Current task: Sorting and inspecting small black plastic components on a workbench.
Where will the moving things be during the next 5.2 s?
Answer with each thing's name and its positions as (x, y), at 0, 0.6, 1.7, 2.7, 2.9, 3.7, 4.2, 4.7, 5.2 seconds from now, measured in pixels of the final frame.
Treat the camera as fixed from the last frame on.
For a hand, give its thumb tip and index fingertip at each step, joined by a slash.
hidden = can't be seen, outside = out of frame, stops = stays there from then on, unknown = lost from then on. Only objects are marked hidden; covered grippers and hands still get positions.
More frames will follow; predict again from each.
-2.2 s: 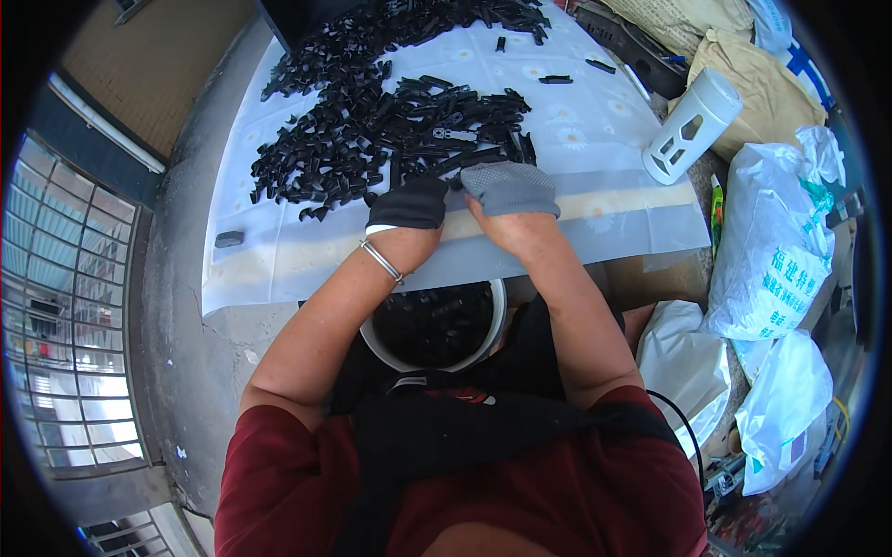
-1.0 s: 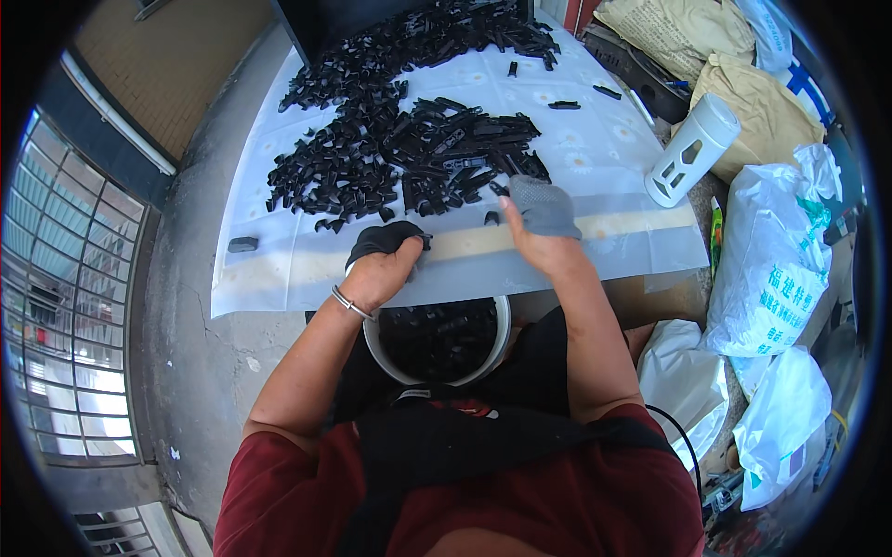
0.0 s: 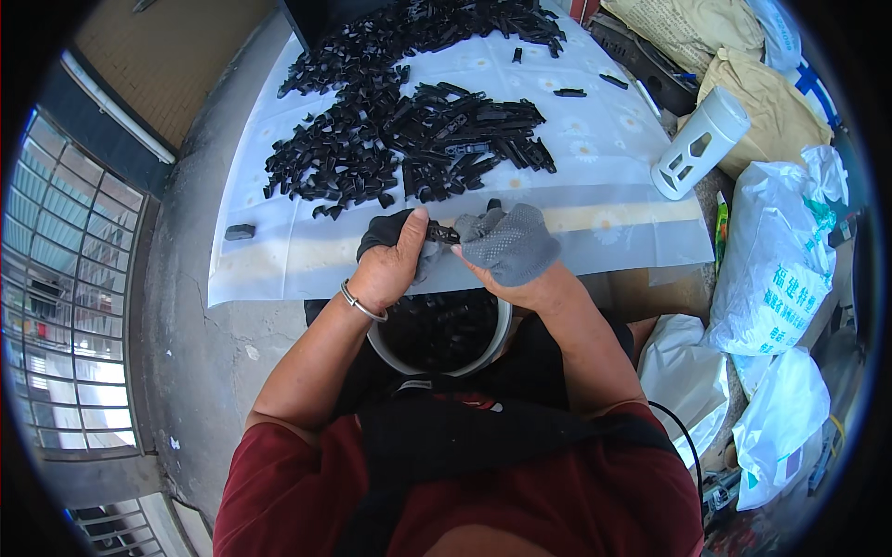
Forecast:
long black plastic piece: (442, 233) (427, 278) hidden hidden hidden hidden hidden hidden hidden
long black plastic piece: hidden hidden hidden (427, 243) (429, 243) (408, 277) hidden hidden hidden
left hand: (422, 208)/(432, 240) (424, 254)/(408, 266) (413, 220)/(407, 195) (403, 221)/(410, 249) (408, 219)/(410, 247) (412, 244)/(398, 252) (447, 211)/(446, 198) (445, 213)/(451, 193) (427, 261)/(435, 217)
right hand: (460, 251)/(464, 237) (452, 258)/(452, 243) (519, 205)/(513, 189) (445, 256)/(446, 236) (449, 256)/(451, 238) (439, 261)/(441, 245) (501, 202)/(494, 184) (508, 196)/(508, 184) (442, 267)/(434, 242)

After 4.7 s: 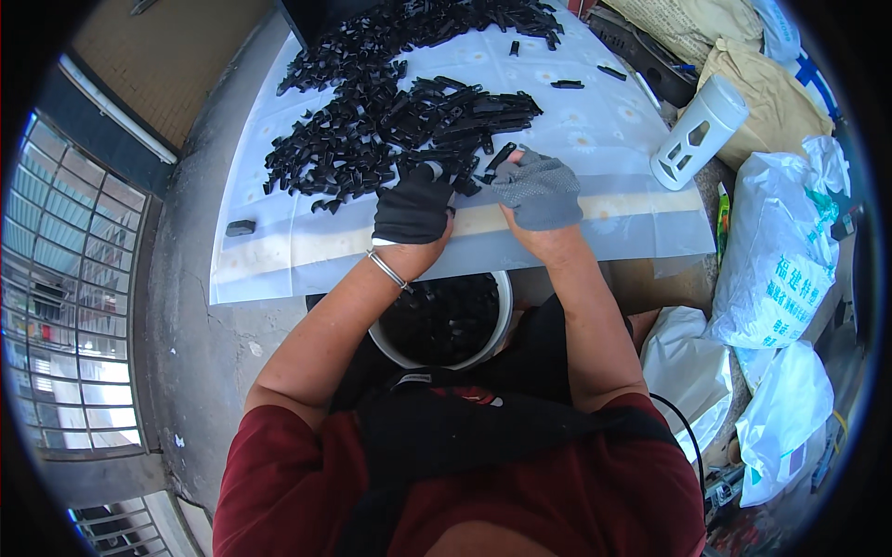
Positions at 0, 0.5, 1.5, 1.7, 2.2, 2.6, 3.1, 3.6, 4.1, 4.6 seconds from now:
long black plastic piece: hidden (512, 179) (512, 179) (512, 179) (512, 179) (491, 191) (461, 208) (428, 228) (427, 233) (409, 260)
left hand: (442, 207)/(447, 186) (424, 254)/(432, 211) (409, 226)/(412, 246) (400, 234)/(403, 254) (409, 244)/(397, 254) (389, 195)/(386, 177) (429, 250)/(423, 243) (398, 209)/(418, 235) (402, 208)/(411, 240) (394, 220)/(382, 230)
right hand: (504, 188)/(504, 176) (438, 259)/(431, 235) (440, 266)/(435, 254) (431, 270)/(428, 261) (426, 273)/(430, 259) (499, 191)/(505, 177) (430, 248)/(438, 238) (443, 249)/(444, 228) (442, 250)/(450, 239) (424, 259)/(429, 244)

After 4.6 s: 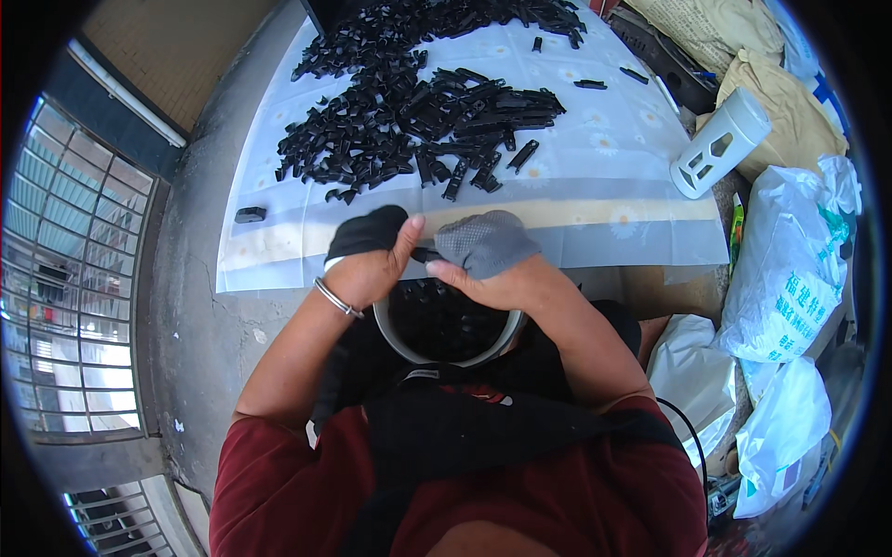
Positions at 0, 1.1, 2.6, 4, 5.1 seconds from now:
long black plastic piece: (456, 180) (451, 219) (442, 239) hidden hidden
long black plastic piece: (523, 155) (523, 155) (523, 155) (452, 227) (443, 228)
left hand: (412, 213)/(398, 223) (417, 220)/(423, 208) (420, 213)/(422, 241) (424, 215)/(432, 222) (421, 208)/(429, 238)
right hand: (442, 255)/(447, 239) (458, 236)/(455, 210) (458, 256)/(465, 243) (455, 242)/(459, 214) (457, 250)/(463, 228)

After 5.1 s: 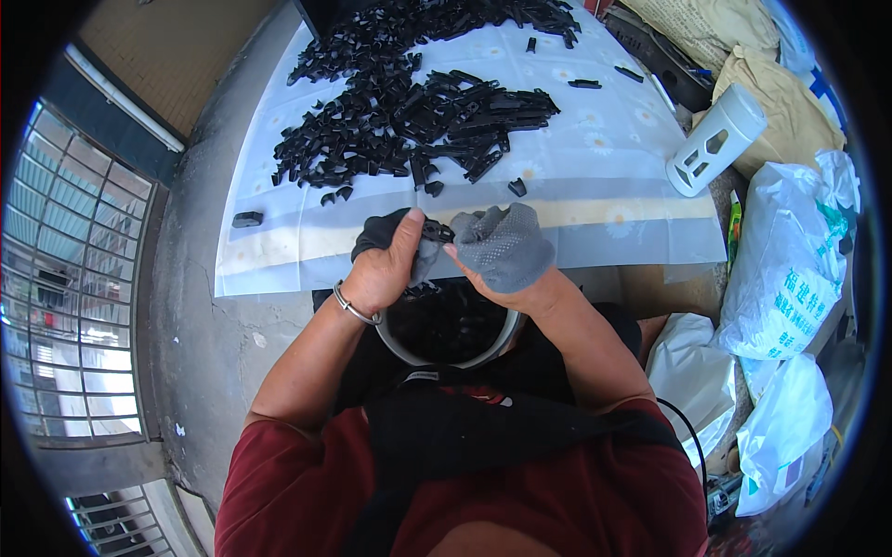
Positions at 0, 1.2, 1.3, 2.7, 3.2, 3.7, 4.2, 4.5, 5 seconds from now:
long black plastic piece: hidden hidden hidden (456, 208) (445, 210) (428, 240) (433, 247) (435, 242) (429, 234)
left hand: (416, 211)/(425, 241) (399, 175)/(403, 163) (398, 175)/(402, 162) (428, 235)/(430, 241) (429, 239)/(434, 238) (420, 226)/(429, 224) (411, 219)/(427, 220) (404, 214)/(427, 225) (404, 216)/(409, 242)
right hand: (452, 252)/(458, 230) (425, 184)/(416, 174) (427, 180)/(420, 170) (488, 189)/(481, 194) (456, 232)/(450, 219) (440, 252)/(447, 236) (437, 254)/(433, 232) (433, 248)/(437, 216) (446, 251)/(452, 230)

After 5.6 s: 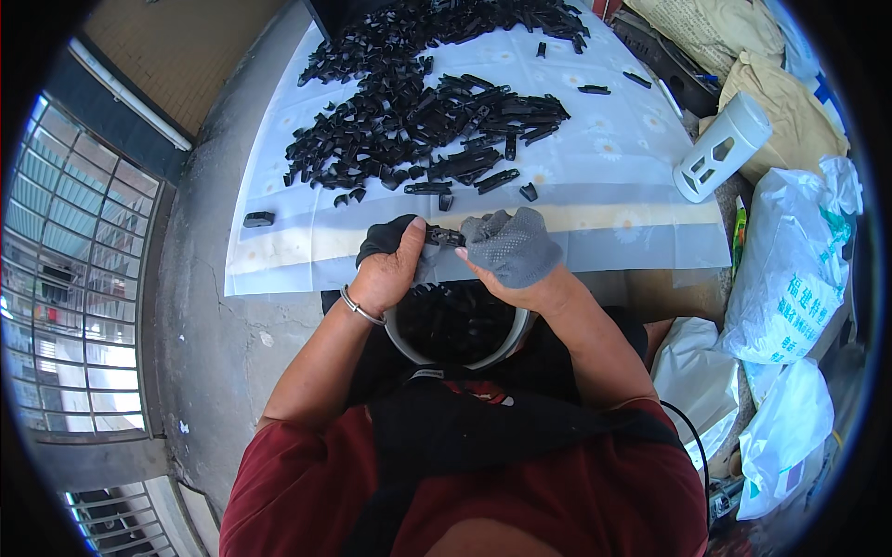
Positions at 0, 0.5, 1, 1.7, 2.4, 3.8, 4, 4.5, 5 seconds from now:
long black plastic piece: (496, 181) (496, 181) (496, 181) (463, 208) (426, 239) hidden hidden hidden hidden
long black plastic piece: (428, 188) (428, 188) (428, 188) (428, 188) (428, 188) (426, 215) (418, 220) (424, 247) (418, 242)
left hand: (419, 218)/(424, 244) (420, 215)/(430, 245) (433, 226)/(432, 250) (432, 212)/(440, 199) (406, 226)/(432, 244) (339, 209)/(345, 195) (348, 215)/(352, 200) (405, 241)/(421, 235) (396, 225)/(406, 252)
right hand: (463, 253)/(469, 237) (464, 254)/(473, 246) (458, 264)/(463, 251) (478, 205)/(480, 189) (436, 255)/(440, 239) (453, 217)/(441, 211) (445, 231)/(433, 220) (419, 267)/(419, 242) (436, 257)/(438, 237)

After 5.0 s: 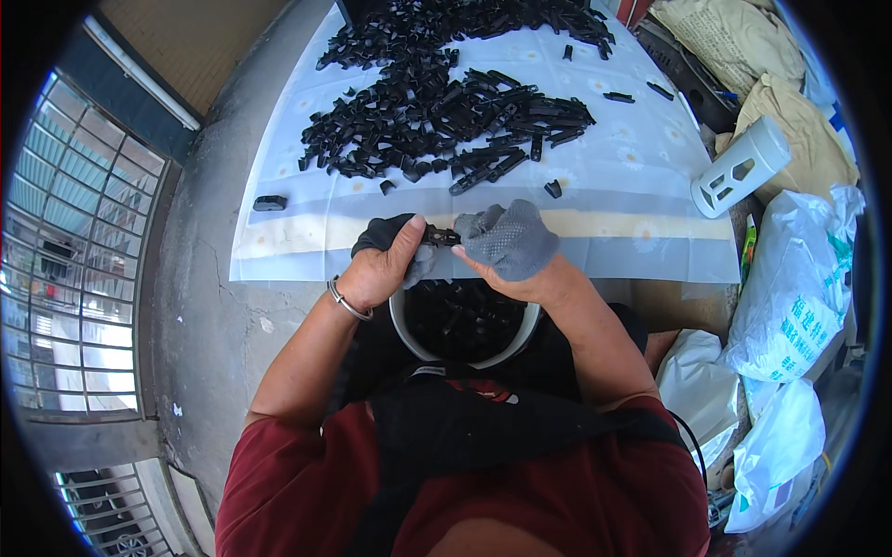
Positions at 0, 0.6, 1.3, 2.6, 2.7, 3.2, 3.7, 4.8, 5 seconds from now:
long black plastic piece: (468, 181) (459, 188) (446, 280) (430, 268) (445, 271) hidden hidden hidden hidden
long black plastic piece: hidden hidden hidden hidden hidden hidden (476, 168) (458, 234) (452, 239)
left hand: (419, 217)/(425, 246) (391, 194)/(385, 177) (440, 296)/(461, 247) (428, 242)/(420, 252) (414, 219)/(398, 211) (410, 186)/(407, 162) (397, 189)/(390, 175) (442, 242)/(455, 241) (427, 221)/(446, 236)
right hand: (457, 253)/(460, 233) (477, 197)/(472, 181) (452, 296)/(436, 269) (449, 266)/(445, 254) (458, 233)/(454, 221) (515, 169)/(508, 157) (495, 193)/(497, 183) (457, 264)/(458, 233) (457, 256)/(461, 224)

